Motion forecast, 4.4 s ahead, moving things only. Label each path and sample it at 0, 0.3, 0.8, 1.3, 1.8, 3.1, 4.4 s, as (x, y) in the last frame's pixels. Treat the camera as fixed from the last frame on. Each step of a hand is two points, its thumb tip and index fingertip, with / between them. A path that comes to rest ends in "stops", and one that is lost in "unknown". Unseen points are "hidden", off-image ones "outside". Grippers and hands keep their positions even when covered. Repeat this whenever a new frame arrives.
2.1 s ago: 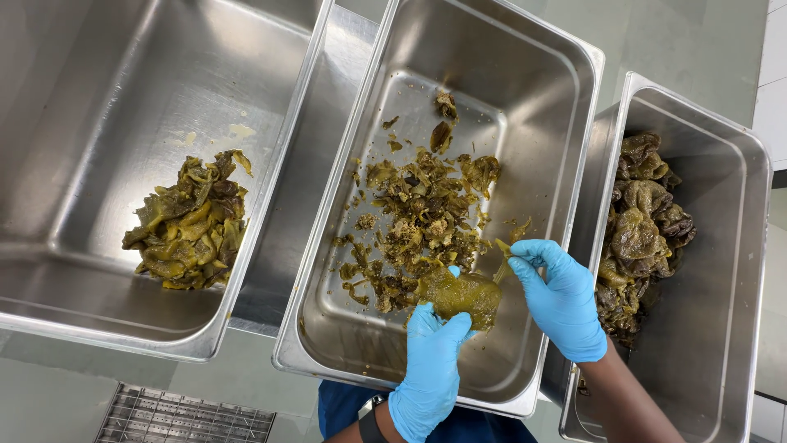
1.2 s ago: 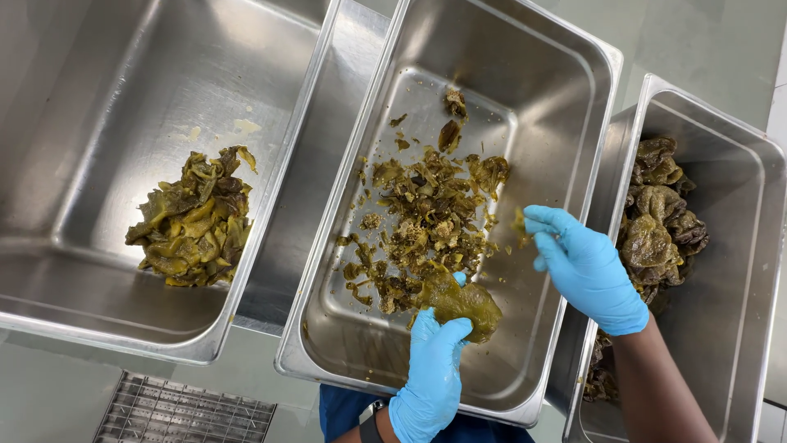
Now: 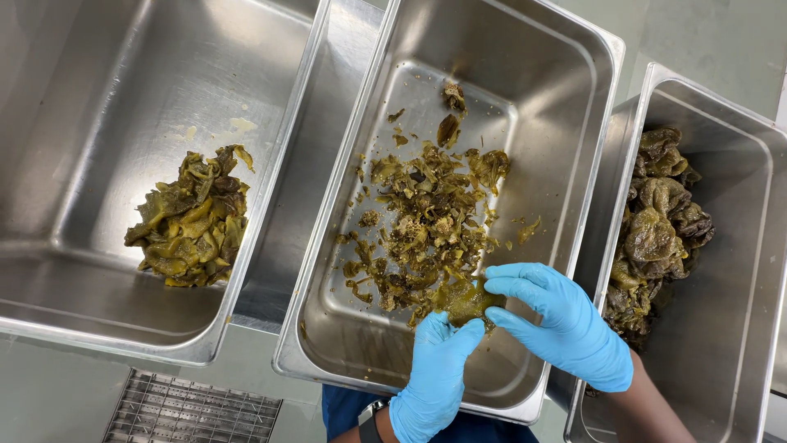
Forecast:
flat piece of roasted green pepper: (467, 302) (470, 303) (470, 309) (480, 312) (501, 320) (489, 310) (464, 321)
left hand: (476, 325)/(480, 310) (476, 324)/(485, 310) (478, 324)/(487, 314) (483, 330)/(494, 319) (496, 338)/(508, 332) (483, 336)/(489, 299) (470, 310)/(471, 292)
right hand: (492, 318)/(487, 284) (486, 318)/(489, 288) (486, 318)/(485, 296) (512, 287)/(497, 280) (488, 311)/(474, 277) (524, 292)/(523, 255) (512, 353)/(478, 286)

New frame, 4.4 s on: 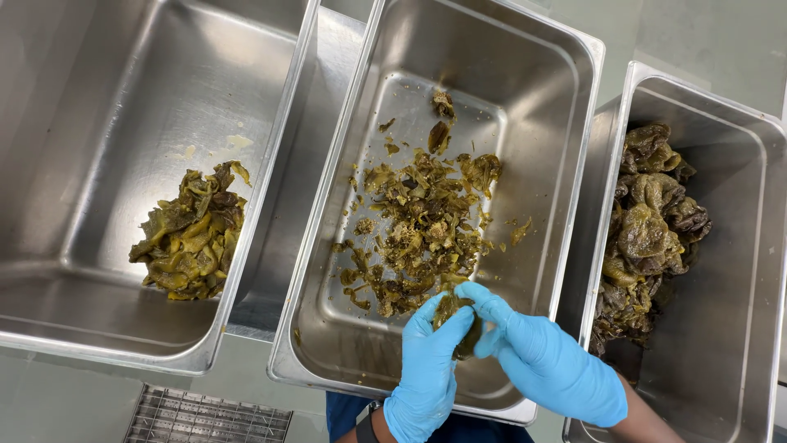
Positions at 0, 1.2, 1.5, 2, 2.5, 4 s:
flat piece of roasted green pepper: (457, 322) (448, 306) (471, 310) (513, 318) (361, 194) hidden
left hand: (463, 312)/(465, 294) (449, 315)/(446, 278) (497, 363)/(479, 292) (506, 410)/(498, 336) (390, 299)/(434, 262) (458, 321)/(446, 272)
right hand: (506, 352)/(470, 287) (489, 286)/(470, 252) (526, 267)/(459, 272) (608, 287)/(499, 279) (473, 171)/(346, 114) (503, 341)/(509, 327)

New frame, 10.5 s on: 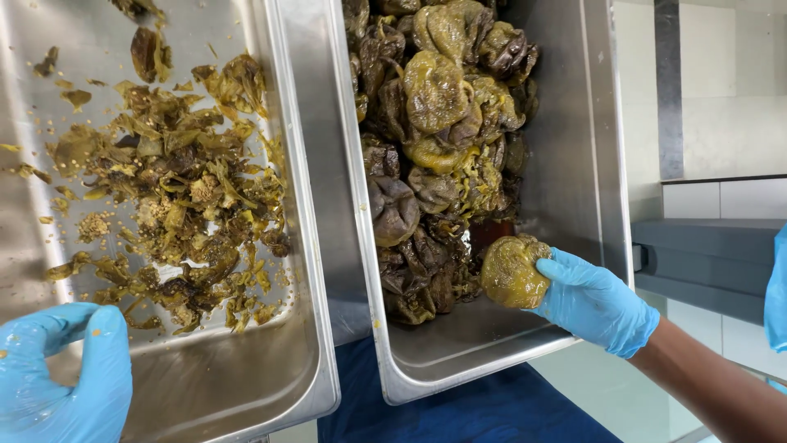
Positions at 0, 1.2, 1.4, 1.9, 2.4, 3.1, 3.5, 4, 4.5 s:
whole roasted green pepper: (515, 271) (539, 279) (526, 265) (519, 273) (517, 274) (96, 347) (15, 336) outside (14, 363)
left hand: (107, 331)/(91, 338) (112, 315)/(100, 314) (102, 301)/(90, 302) (140, 311)/(116, 310) (143, 312)/(120, 307) (77, 433)/(119, 304) outside/(35, 313) outside/(28, 348) (7, 392)/(37, 333)
right hand: (545, 258)/(509, 248) (533, 303)/(514, 253) (535, 283)/(507, 243) (538, 279)/(515, 246) (538, 287)/(511, 251) (125, 395)/(90, 325) (122, 333)/(85, 286) (116, 352)/(58, 337) (118, 370)/(54, 359)

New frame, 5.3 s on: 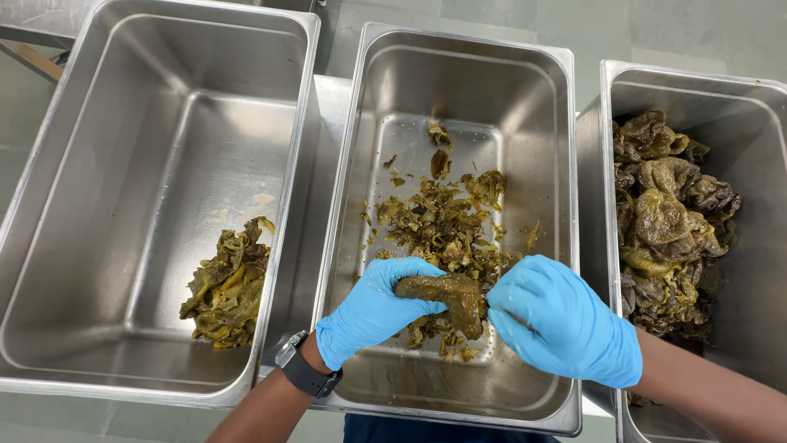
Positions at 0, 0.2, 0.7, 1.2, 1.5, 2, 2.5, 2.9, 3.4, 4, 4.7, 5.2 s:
whole roasted green pepper: (448, 299) (443, 296) (446, 295) (458, 301) (462, 303) (458, 312) (447, 321) (441, 326) (424, 323) (451, 337) (487, 355) (490, 354)
left hand: (440, 306)/(450, 279) (440, 305)/(447, 283) (458, 327)/(468, 288) (462, 324)/(463, 288) (457, 320)/(461, 285) (446, 314)/(458, 289) (453, 313)/(448, 288) (443, 321)/(433, 286) (426, 342)/(420, 296) (458, 349)/(449, 319) (479, 370)/(480, 325) (472, 369)/(482, 332)
right hand: (496, 316)/(496, 306) (496, 316)/(483, 292) (485, 320)/(485, 307) (502, 312)/(510, 319) (514, 315)/(519, 326) (522, 315)/(505, 313) (520, 320)/(491, 329) (537, 339)/(524, 371) (521, 345)/(506, 338) (491, 375)/(487, 301) (504, 364)/(498, 334) (506, 363)/(494, 320)

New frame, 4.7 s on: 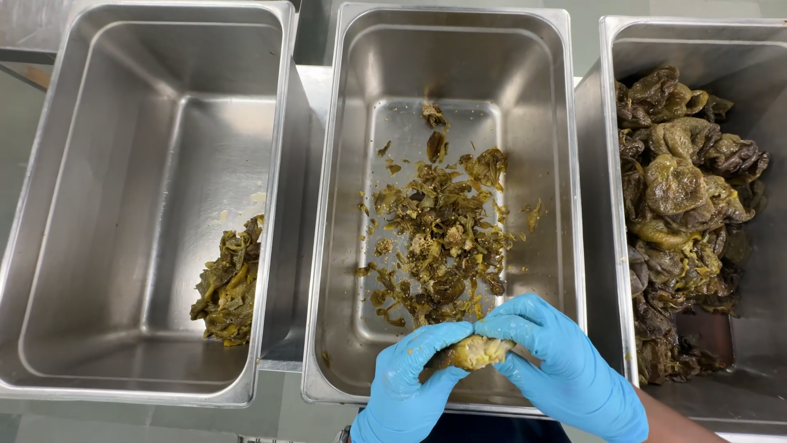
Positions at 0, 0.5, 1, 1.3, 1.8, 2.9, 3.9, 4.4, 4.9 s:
whole roasted green pepper: (472, 352) (474, 351) (473, 334) (480, 337) (483, 335) (465, 347) (456, 347) (457, 334) (457, 338)
left hand: (465, 368)/(462, 322) (458, 366)/(462, 331) (458, 349)/(459, 313) (459, 348)/(463, 315) (469, 345)/(466, 316) (488, 381)/(461, 304) (473, 374)/(467, 348) (476, 359)/(455, 350) (471, 360)/(460, 331)
right hand: (492, 359)/(482, 330) (494, 359)/(477, 316) (480, 357)/(470, 317) (481, 351)/(475, 323) (484, 351)/(481, 331) (487, 363)/(458, 330) (496, 336)/(472, 313) (456, 363)/(433, 325) (461, 339)/(452, 322)

